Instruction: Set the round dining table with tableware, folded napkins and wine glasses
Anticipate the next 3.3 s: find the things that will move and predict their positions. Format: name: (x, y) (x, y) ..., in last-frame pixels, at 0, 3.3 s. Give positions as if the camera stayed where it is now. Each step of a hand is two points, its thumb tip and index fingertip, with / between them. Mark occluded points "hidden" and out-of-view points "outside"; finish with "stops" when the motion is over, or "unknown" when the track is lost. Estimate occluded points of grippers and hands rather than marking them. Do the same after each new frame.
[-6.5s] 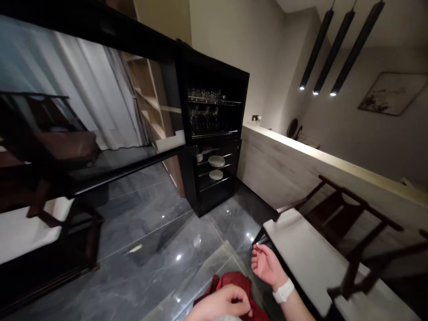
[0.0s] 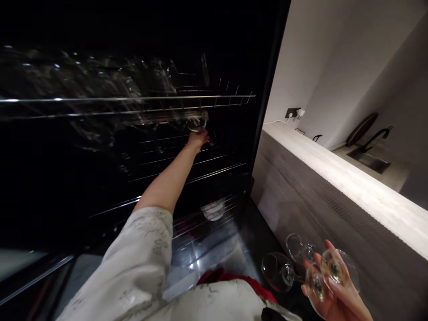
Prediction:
bunch of clear wine glasses: (313, 264) (329, 248)
left hand: (209, 131)/(207, 131) (276, 245)/(282, 243)
right hand: (330, 271)/(324, 244) (344, 271)/(332, 231)

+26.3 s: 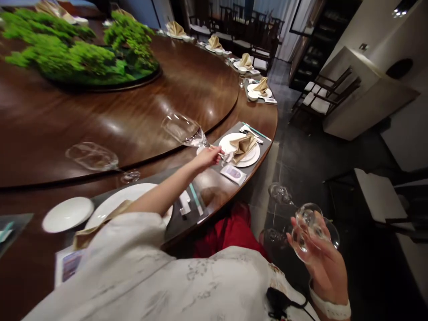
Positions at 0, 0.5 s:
clear wine glass: (190, 135) (205, 127)
left hand: (224, 147)/(223, 156) (212, 133)/(212, 139)

